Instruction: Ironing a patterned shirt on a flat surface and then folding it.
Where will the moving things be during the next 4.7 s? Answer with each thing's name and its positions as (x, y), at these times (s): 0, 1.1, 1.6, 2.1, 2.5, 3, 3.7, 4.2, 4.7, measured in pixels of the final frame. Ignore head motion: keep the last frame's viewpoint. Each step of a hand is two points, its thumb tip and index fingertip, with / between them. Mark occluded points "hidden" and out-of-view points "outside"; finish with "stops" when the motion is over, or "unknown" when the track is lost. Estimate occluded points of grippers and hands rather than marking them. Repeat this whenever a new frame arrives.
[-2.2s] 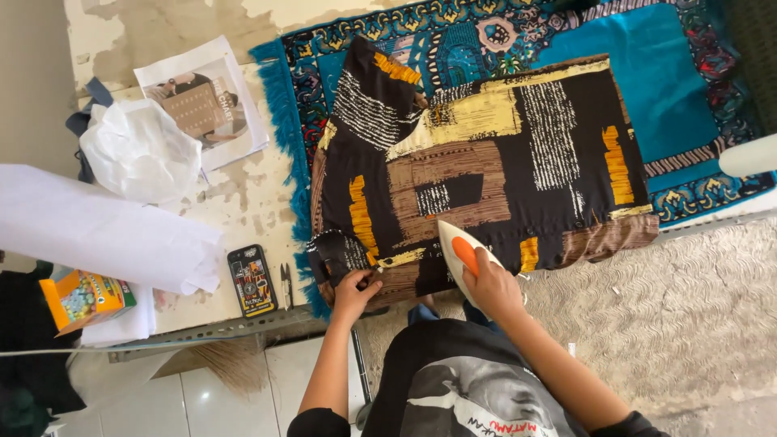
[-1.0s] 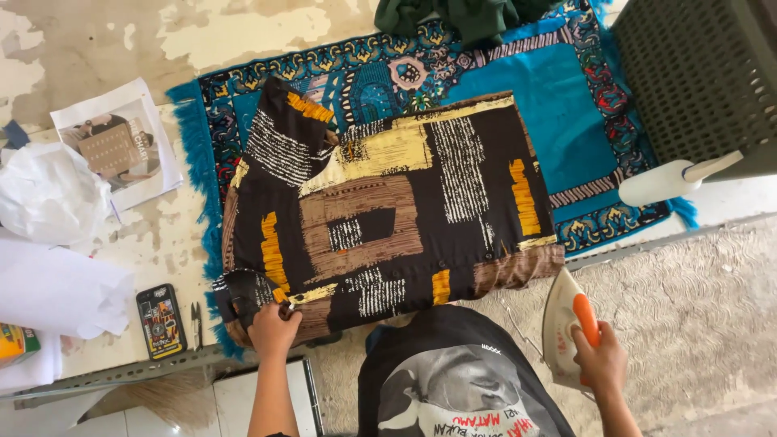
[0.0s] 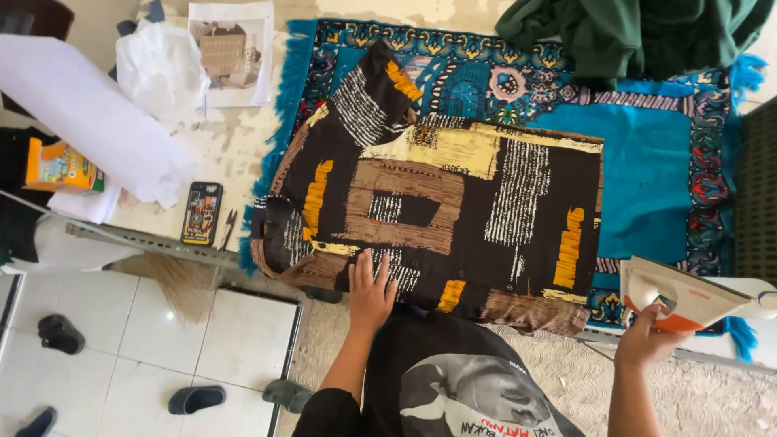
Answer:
black, brown and yellow patterned shirt: (431, 218) (433, 209) (433, 224) (438, 225) (438, 225) (440, 215) (431, 194) (422, 185) (426, 193)
left hand: (396, 281)/(386, 254) (299, 292)/(295, 294) (262, 319)/(269, 316) (260, 301)/(252, 298) (299, 210)/(295, 202) (321, 129)/(318, 121) (329, 71)/(327, 72) (375, 100)/(374, 75) (361, 86)/(364, 81)
right hand: (656, 306)/(691, 313) (534, 353)/(538, 347) (561, 384)/(567, 371) (576, 347)/(585, 357) (508, 262)/(513, 260) (425, 134)/(425, 122) (392, 91)/(392, 82) (368, 95)/(375, 84) (380, 120)/(384, 116)

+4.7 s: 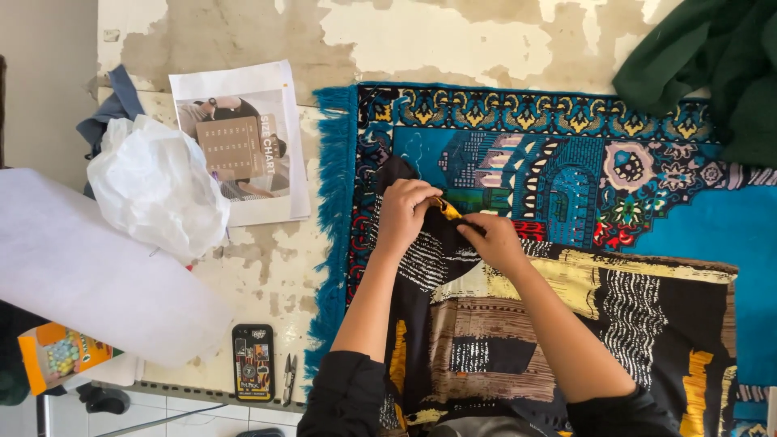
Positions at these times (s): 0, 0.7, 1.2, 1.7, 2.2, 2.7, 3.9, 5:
left hand: (436, 197)/(440, 191) (373, 188)/(369, 187) (386, 182)/(373, 181) (401, 178)/(400, 168) (409, 160)/(395, 157) (416, 153)/(392, 145) (377, 297)/(360, 275) (384, 305)/(373, 272)
right hand: (459, 229)/(462, 219) (469, 215)/(480, 195) (478, 199)/(487, 188) (475, 195)/(480, 189) (487, 191)/(486, 182) (501, 189)/(495, 178) (532, 376)/(544, 346) (403, 201)/(393, 173)

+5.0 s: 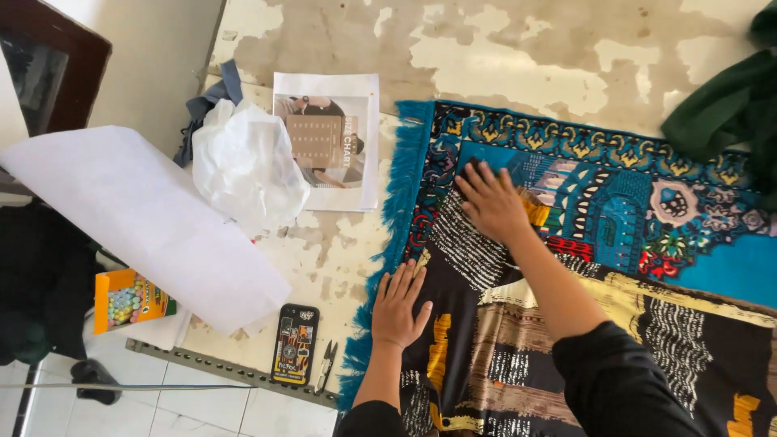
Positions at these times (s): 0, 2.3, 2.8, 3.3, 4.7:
white and orange iron: hidden outside (477, 263) (491, 236) (471, 269)
left hand: (431, 302)/(426, 268) (429, 298)/(421, 265) (427, 298)/(416, 265) (426, 296)/(419, 263) (395, 283)/(387, 255)
right hand: (459, 208)/(454, 181) (770, 420)/outside (488, 281)/(488, 251) (496, 249)/(500, 222) (473, 282)/(486, 261)

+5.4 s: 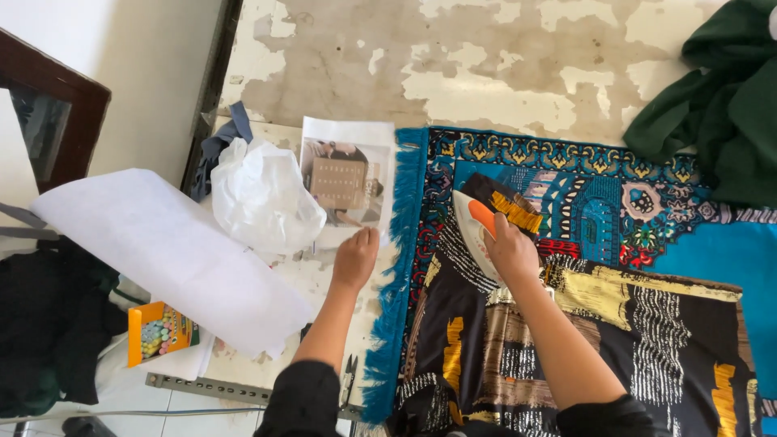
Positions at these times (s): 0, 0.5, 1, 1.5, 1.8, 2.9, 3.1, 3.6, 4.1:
white and orange iron: (481, 228) (481, 230) (480, 230) (472, 253) (489, 216) (493, 211) (491, 214) (460, 255) (469, 232)
printed size chart paper: (347, 182) (368, 292) (371, 291) (369, 296) (372, 293) (333, 268) (333, 320) (327, 339) (327, 339)
white plastic bag: (265, 197) (265, 197) (291, 228) (287, 188) stops
left hand: (371, 242)/(372, 236) (383, 375)/(375, 356) (337, 275)/(311, 255) (370, 246)/(336, 219) (351, 231)/(348, 221) (274, 258)/(286, 263) (277, 275)/(285, 278) (451, 348)/(441, 313) (441, 347)/(436, 318)
right hand: (484, 235)/(497, 221) (485, 231)/(499, 225) (482, 235)/(497, 221) (476, 263)/(486, 244) (495, 225)/(506, 212) (501, 220)/(512, 209) (499, 221)/(510, 209) (473, 267)/(475, 257) (483, 239)/(477, 228)

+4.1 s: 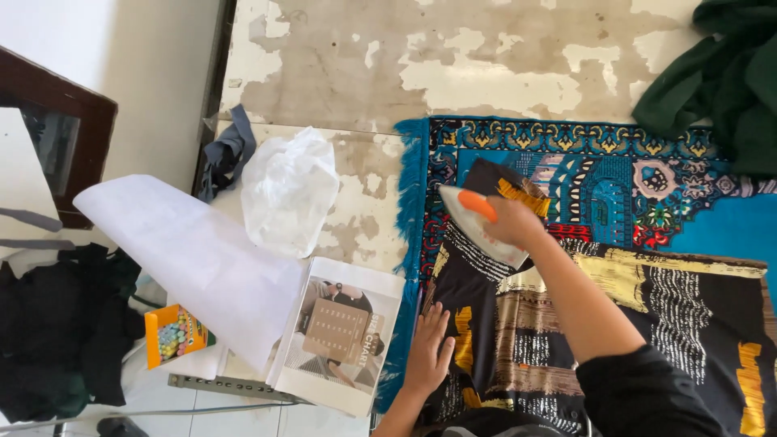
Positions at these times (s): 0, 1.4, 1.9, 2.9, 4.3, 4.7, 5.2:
black, brown and yellow patterned shirt: (577, 337) (577, 337) (577, 337) (585, 335) (575, 323) (602, 346) (578, 334)
white and orange iron: (477, 218) outside outside outside stops
left hand: (454, 336)/(448, 307) outside/(413, 429) (470, 411)/(462, 403) (465, 433)/(432, 418) (470, 397)/(434, 390) (430, 414)/(425, 407) outside
right hand: (491, 225)/(485, 214) (776, 414)/outside outside outside (708, 423)/(735, 425) outside outside

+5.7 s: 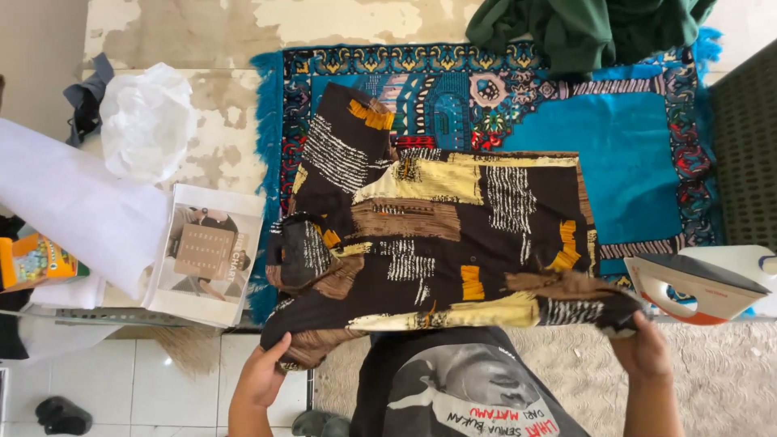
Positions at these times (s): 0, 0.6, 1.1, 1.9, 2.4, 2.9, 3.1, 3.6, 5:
black, brown and yellow patterned shirt: (435, 237) (436, 239) (428, 307) (449, 170) (450, 167) (439, 190) (435, 191) (447, 123) (431, 189)
left hand: (286, 334)/(291, 325) (290, 339)/(278, 314) (309, 374)/(293, 398) (331, 237)/(300, 235) (287, 234)/(284, 233) (313, 288)/(303, 289) (295, 288)/(296, 285) (229, 174)/(226, 166) (298, 299)/(294, 297)
right hand: (634, 318)/(612, 292) (621, 297)/(615, 273) (587, 379)/(584, 389) (564, 230)/(592, 226) (608, 253)/(615, 244) (579, 287)/(592, 298) (584, 286)/(590, 285) (691, 148)/(683, 128) (592, 287)/(600, 280)

